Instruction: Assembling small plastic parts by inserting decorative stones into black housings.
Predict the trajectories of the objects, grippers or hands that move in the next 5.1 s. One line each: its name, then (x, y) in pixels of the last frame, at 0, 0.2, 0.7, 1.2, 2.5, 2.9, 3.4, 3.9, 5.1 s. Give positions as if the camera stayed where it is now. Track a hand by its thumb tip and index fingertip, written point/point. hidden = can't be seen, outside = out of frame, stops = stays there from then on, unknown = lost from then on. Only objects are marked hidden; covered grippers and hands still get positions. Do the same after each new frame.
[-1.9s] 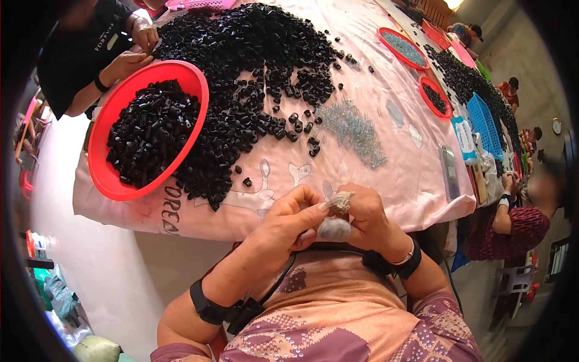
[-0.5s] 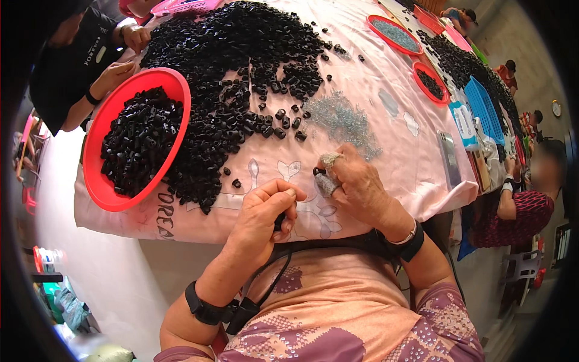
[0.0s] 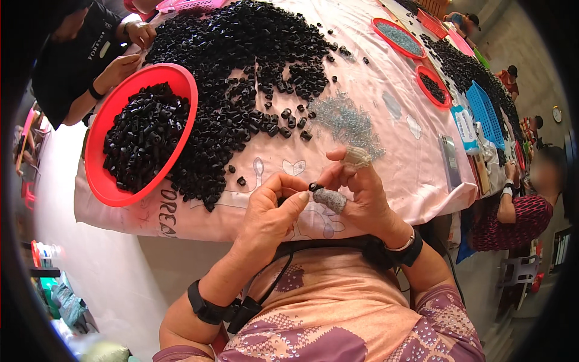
black plastic housing: (314, 187) (309, 189) (310, 194) (327, 206) (318, 203) (314, 199) (310, 195) (313, 197) (344, 240)
left hand: (306, 194)/(307, 192) (310, 196)/(306, 193) (310, 193)/(308, 195) (325, 202)/(327, 206) (318, 201)/(318, 204) (312, 197)/(315, 202) (308, 192)/(310, 196) (311, 196)/(312, 195) (338, 238)/(347, 240)
right hand: (319, 197)/(328, 157) (318, 201)/(327, 158) (319, 204)/(317, 190) (329, 156)/(328, 144) (335, 180)/(332, 166) (320, 185)/(317, 182) (318, 193)/(312, 185) (320, 197)/(312, 188) (261, 186)/(246, 169)

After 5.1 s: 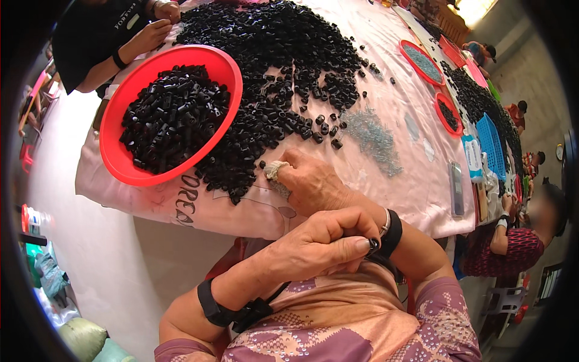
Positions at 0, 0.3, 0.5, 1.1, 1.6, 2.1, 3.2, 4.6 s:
black plastic housing: (374, 244) (367, 239) (359, 224) (343, 208) (345, 207) (344, 206) (344, 214) (345, 223)
left hand: (372, 241)/(374, 245) (367, 235)/(367, 237) (358, 221)/(358, 223) (341, 207)/(344, 207) (345, 207)/(344, 208) (345, 206)/(346, 208) (346, 217)/(346, 222) (346, 218)/(345, 226)
right hand: (285, 186)/(274, 167) (293, 189)/(284, 170) (325, 188)/(326, 176) (357, 209)/(356, 197) (362, 210)/(356, 200) (357, 212)/(352, 201) (348, 231)/(357, 216) (338, 233)/(355, 221)

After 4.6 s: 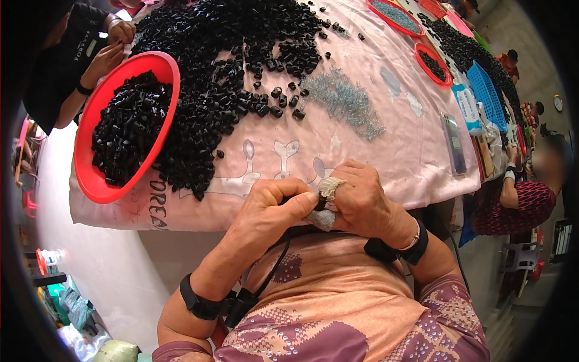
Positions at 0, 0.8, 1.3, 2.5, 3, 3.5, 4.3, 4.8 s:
black plastic housing: (298, 114) (298, 114) (299, 117) (308, 178) (299, 178) (301, 180) (298, 178) (306, 180)
left hand: (316, 197)/(320, 205) (317, 191)/(315, 206) (291, 173)/(305, 186) (300, 174)/(303, 178) (293, 168)/(295, 182) (298, 172)/(298, 184) (293, 169)/(295, 180) (302, 178)/(303, 182)
right hand: (317, 214)/(333, 198) (314, 219)/(331, 201) (315, 125)/(302, 109) (314, 191)/(327, 128) (324, 160)/(320, 148) (316, 124)/(306, 110) (335, 167)/(335, 155) (335, 177)/(333, 163)

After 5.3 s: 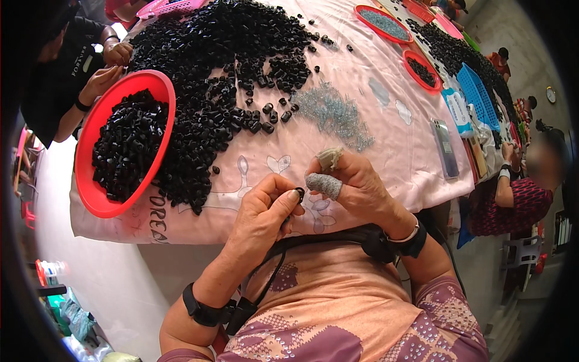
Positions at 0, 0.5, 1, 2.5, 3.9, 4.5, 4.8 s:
black plastic housing: (299, 194) (301, 194) (298, 191) (294, 189) stops
small black plastic insert: hidden hidden hidden hidden (303, 165) (297, 176) (295, 178)
left hand: (296, 191)/(299, 196) (299, 194)/(301, 192) (296, 195)/(299, 189) (294, 192)/(298, 188) (286, 183)/(288, 184) (292, 187)/(295, 187) (292, 188)/(294, 188)
right hand: (313, 184)/(310, 177) (309, 192)/(306, 183) (315, 195)/(302, 180) (243, 171)/(238, 160) (307, 175)/(308, 165) (307, 182)/(301, 170) (304, 186)/(299, 175)

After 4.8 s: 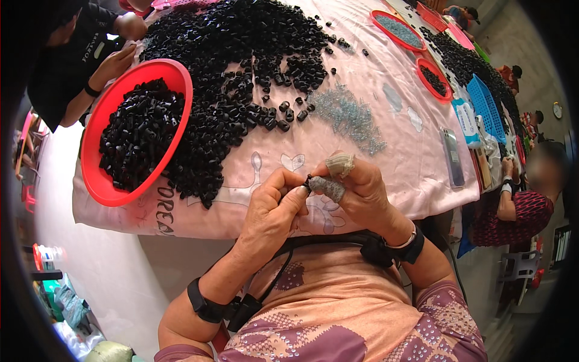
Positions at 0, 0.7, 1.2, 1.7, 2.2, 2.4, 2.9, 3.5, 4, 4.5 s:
black plastic housing: (308, 186) (309, 188) (310, 187) (312, 188) (317, 192) (321, 198) (320, 199) (319, 202) stops
left hand: (306, 187)/(307, 187) (309, 189)/(310, 190) (310, 188)/(312, 191) (310, 188)/(313, 191) (314, 191)/(317, 196) (320, 197)/(321, 201) (316, 194)/(322, 201) (318, 201)/(317, 209) (318, 200)/(320, 205) (314, 204)/(319, 208)
right hand: (318, 186)/(314, 174) (318, 188)/(318, 177) (318, 189)/(316, 180) (320, 191)/(316, 181) (315, 216)/(326, 186) (322, 215)/(336, 195) (326, 213)/(335, 196) (321, 218)/(335, 202) (332, 210)/(335, 198) (328, 210)/(330, 198)

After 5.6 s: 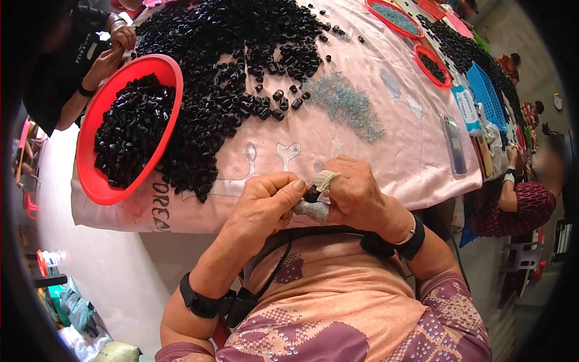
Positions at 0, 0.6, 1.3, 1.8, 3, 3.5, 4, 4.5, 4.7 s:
black plastic housing: (297, 104) (297, 104) (297, 104) (297, 104) (297, 104) (299, 106) (294, 154) (291, 156) (288, 159)
left hand: (304, 183)/(310, 199) (312, 184)/(310, 198) (309, 180)/(309, 198) (230, 111)/(273, 149) (270, 134)/(282, 144) (266, 143)/(277, 152) (279, 143)/(286, 153) (284, 155)/(291, 152) (282, 159)/(291, 155)
right hand: (312, 208)/(323, 191) (310, 212)/(325, 188) (307, 215)/(321, 200) (281, 249)/(272, 238) (295, 254)/(294, 247) (316, 112)/(313, 106) (311, 161)/(312, 155) (320, 173)/(318, 156) (327, 171)/(326, 160)

